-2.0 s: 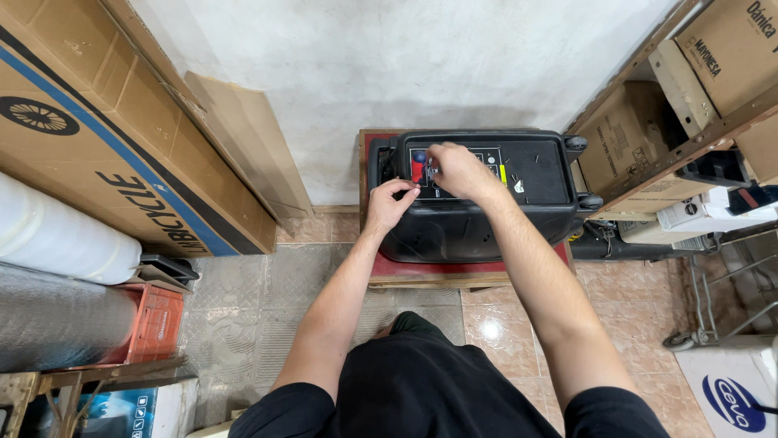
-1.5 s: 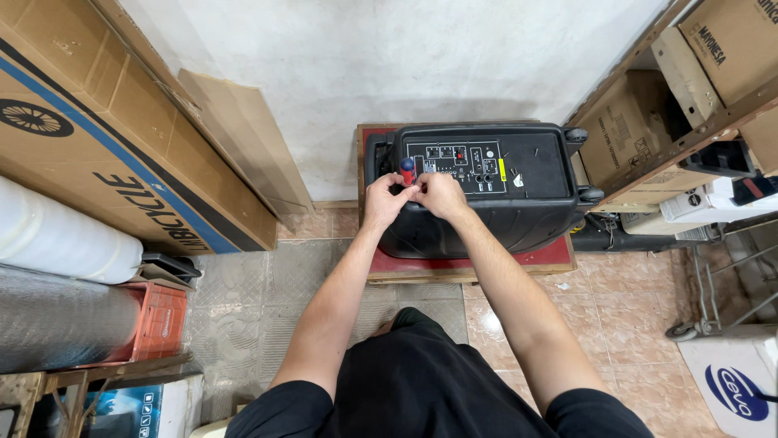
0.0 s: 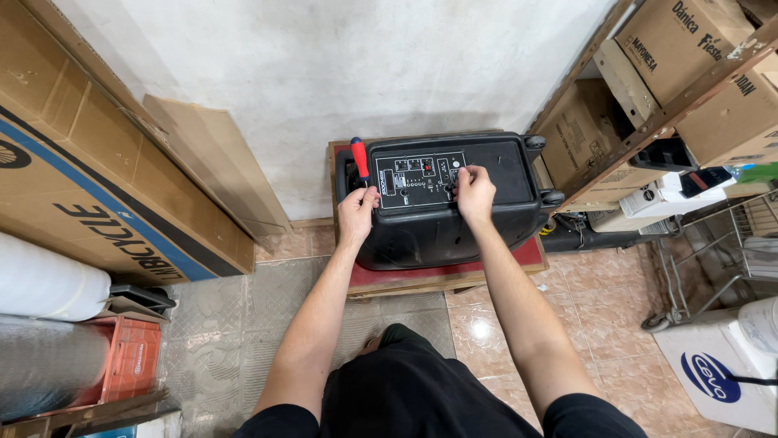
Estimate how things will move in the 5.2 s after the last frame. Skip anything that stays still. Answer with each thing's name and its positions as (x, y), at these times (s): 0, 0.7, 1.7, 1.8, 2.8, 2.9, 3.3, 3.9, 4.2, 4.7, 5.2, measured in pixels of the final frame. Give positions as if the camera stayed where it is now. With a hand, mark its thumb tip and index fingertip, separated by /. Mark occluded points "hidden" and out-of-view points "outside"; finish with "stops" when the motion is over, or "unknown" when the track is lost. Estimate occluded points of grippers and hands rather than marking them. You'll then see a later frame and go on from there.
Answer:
red and blue screwdriver: (362, 168) (356, 157) (364, 125) (366, 125) (369, 126) (365, 130) hidden hidden hidden hidden hidden
left hand: (374, 186)/(380, 195) (367, 164)/(365, 141) (382, 128)/(380, 136) (384, 129)/(382, 136) (382, 141)/(380, 108) (378, 150)/(372, 117) (359, 129)/(359, 130) (362, 125)/(361, 128) (362, 125)/(362, 128) (363, 126)/(363, 129) (382, 136)/(379, 136)
right hand: (463, 168)/(464, 170) (431, 189)/(438, 197) stops

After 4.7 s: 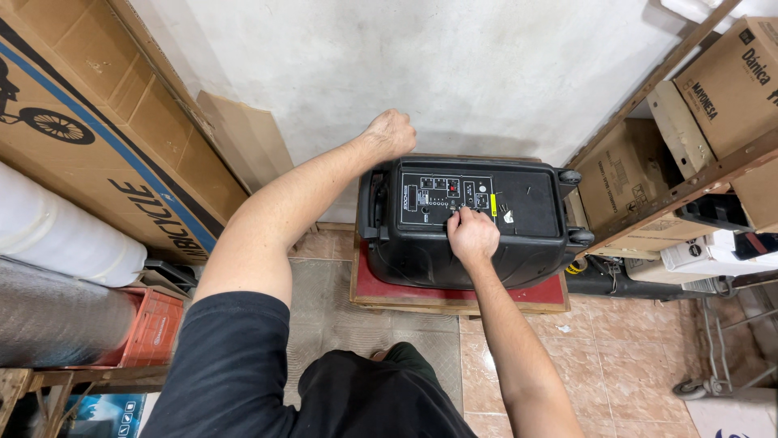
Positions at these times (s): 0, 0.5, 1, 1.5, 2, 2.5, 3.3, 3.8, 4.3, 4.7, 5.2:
red and blue screwdriver: hidden hidden hidden hidden hidden (408, 153) hidden hidden (417, 141) stops
left hand: (400, 142)/(399, 144) (417, 154)/(413, 153) (409, 150)/(404, 154) (397, 146)/(412, 140) (433, 150)/(432, 140) (423, 142)/(416, 133) (417, 145)/(413, 139) (411, 147)/(408, 141) (416, 142)/(419, 133) stops

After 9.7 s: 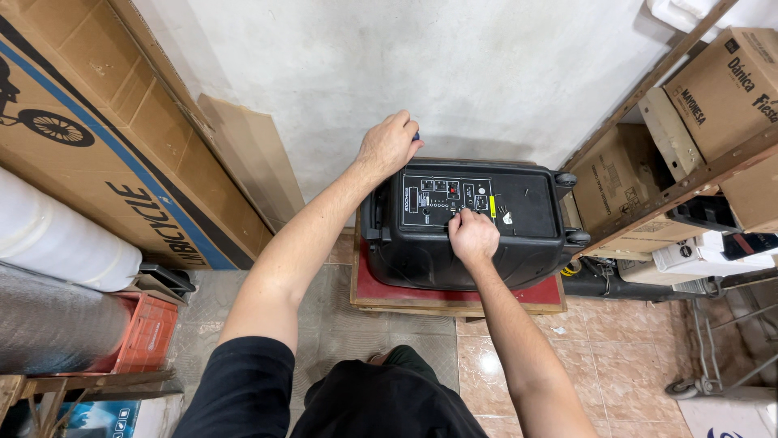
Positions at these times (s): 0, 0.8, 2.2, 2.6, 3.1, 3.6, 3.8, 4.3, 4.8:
red and blue screwdriver: (415, 139) (405, 131) (457, 219) (458, 220) (455, 221) (459, 219) (444, 215) (427, 199) (426, 201)
left hand: (419, 145)/(415, 133) (415, 147)/(416, 133) (408, 183)/(404, 176) (408, 177)/(400, 174) (463, 190)/(460, 186) (473, 207)/(478, 204) (448, 219)/(456, 205) (429, 207)/(426, 192) (468, 210)/(467, 208)
right hand: (457, 214)/(462, 223) (455, 215)/(461, 223) (453, 222)/(463, 213) (455, 223)/(463, 213) (455, 224)/(463, 213) (457, 222)/(466, 218) (462, 217)/(472, 199) (511, 227)/(522, 222) (514, 233)/(517, 228)

